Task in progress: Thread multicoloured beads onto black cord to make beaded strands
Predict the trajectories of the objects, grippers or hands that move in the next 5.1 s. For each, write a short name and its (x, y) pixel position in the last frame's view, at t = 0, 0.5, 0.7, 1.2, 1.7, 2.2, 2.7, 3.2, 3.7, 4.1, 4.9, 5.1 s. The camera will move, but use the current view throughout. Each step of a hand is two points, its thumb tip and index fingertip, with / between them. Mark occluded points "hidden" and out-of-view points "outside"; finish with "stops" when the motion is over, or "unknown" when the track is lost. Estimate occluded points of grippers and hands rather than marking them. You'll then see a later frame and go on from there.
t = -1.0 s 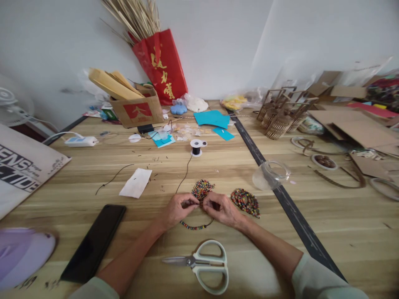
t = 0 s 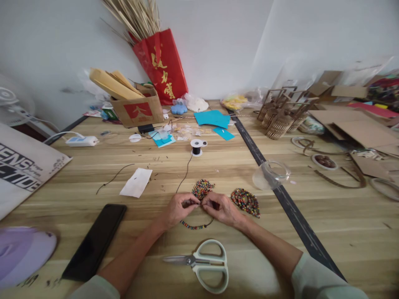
left hand: (197, 205)/(200, 205) (197, 205)/(201, 206) (198, 206)/(201, 206) (199, 208)/(201, 207) (200, 208)/(200, 209) (200, 207)/(200, 209) (196, 199)/(196, 202) (195, 204)/(195, 205) (194, 203)/(196, 205) (194, 203)/(196, 205) (195, 205)/(198, 206) (193, 199)/(194, 199)

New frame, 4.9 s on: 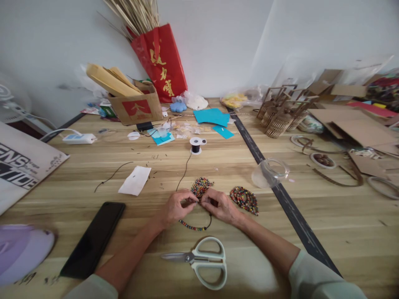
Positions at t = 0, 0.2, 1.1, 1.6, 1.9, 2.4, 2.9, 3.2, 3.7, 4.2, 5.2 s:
left hand: (194, 203)/(197, 204) (192, 197)/(193, 197) (189, 193)/(190, 194) (191, 195)/(192, 195) (194, 200)/(193, 198) (196, 206)/(196, 204) (196, 206)/(197, 205) stops

